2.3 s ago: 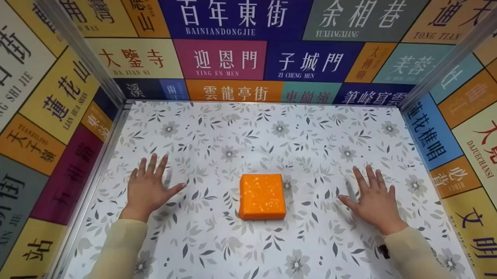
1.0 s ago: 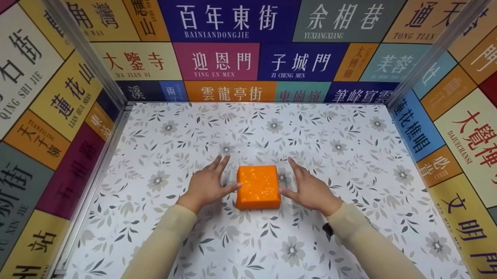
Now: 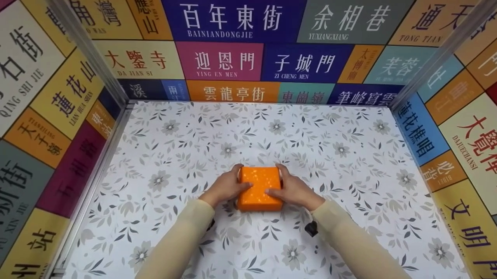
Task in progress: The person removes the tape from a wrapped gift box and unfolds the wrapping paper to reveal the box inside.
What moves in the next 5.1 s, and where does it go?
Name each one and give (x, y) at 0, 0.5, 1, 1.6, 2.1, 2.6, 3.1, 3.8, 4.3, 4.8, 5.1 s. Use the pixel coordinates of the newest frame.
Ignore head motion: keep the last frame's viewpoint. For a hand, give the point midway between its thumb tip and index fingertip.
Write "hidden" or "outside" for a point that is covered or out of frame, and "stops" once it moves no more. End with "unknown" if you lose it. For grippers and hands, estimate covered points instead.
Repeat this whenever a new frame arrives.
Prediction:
orange wrapping paper: (259, 188) (260, 170) (258, 167) (258, 168) (258, 171) (258, 169) (255, 166) stops
left hand: (252, 169) (252, 156) (247, 151) (247, 152) (247, 156) (248, 157) (248, 159) (252, 170) stops
right hand: (276, 172) (283, 160) (281, 159) (283, 152) (280, 155) (278, 160) (275, 165) (274, 170) (266, 169) stops

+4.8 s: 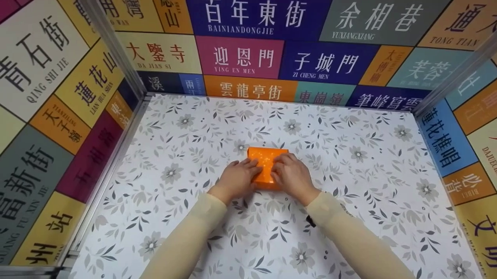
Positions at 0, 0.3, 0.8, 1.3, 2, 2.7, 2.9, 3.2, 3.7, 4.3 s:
right hand: (277, 168) (278, 167) (281, 184) (284, 192) (291, 175) (291, 170) (289, 174) (286, 176) (285, 178) (278, 176)

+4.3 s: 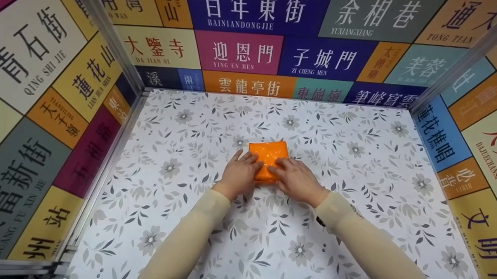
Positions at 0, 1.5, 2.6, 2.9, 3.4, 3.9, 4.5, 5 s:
right hand: (277, 171) (281, 174) (288, 173) (288, 168) (285, 166) (285, 165) (276, 172) (274, 174)

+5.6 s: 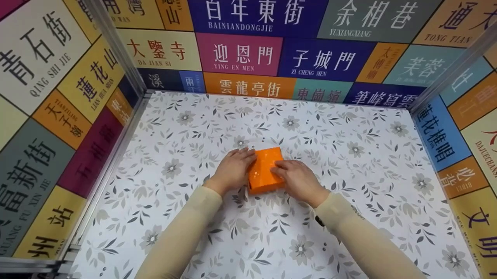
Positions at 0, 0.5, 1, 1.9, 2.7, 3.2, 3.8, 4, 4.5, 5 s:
left hand: (258, 159) (259, 165) (259, 166) (262, 171) stops

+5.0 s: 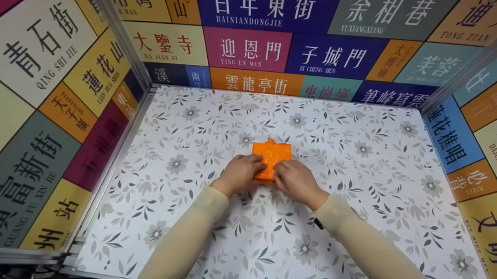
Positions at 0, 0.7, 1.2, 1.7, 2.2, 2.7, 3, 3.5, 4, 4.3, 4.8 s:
orange wrapping paper: (271, 160) (272, 163) (272, 164) (273, 165) (273, 165) (269, 165) (268, 163) (268, 162) (264, 161) (261, 161) (253, 162)
left hand: (267, 169) (267, 169) (270, 168) (273, 166) (272, 165) (266, 160) (263, 157) (260, 156) (239, 148) (232, 150) (222, 163)
right hand: (280, 171) (281, 184) (288, 175) (298, 167) (297, 170) (292, 169) (290, 170) stops

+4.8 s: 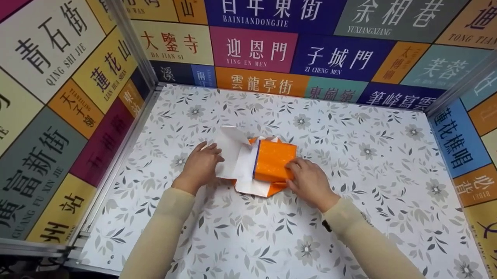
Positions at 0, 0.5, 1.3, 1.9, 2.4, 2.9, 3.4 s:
orange wrapping paper: (256, 161) (249, 163) (249, 164) (250, 164) (271, 168) (273, 169) (274, 171)
left hand: (225, 162) (217, 169) (219, 170) (216, 173) (218, 171) (218, 172) (220, 168)
right hand: (291, 170) (284, 169) (285, 164) (303, 165) (338, 170) (338, 186) (334, 186)

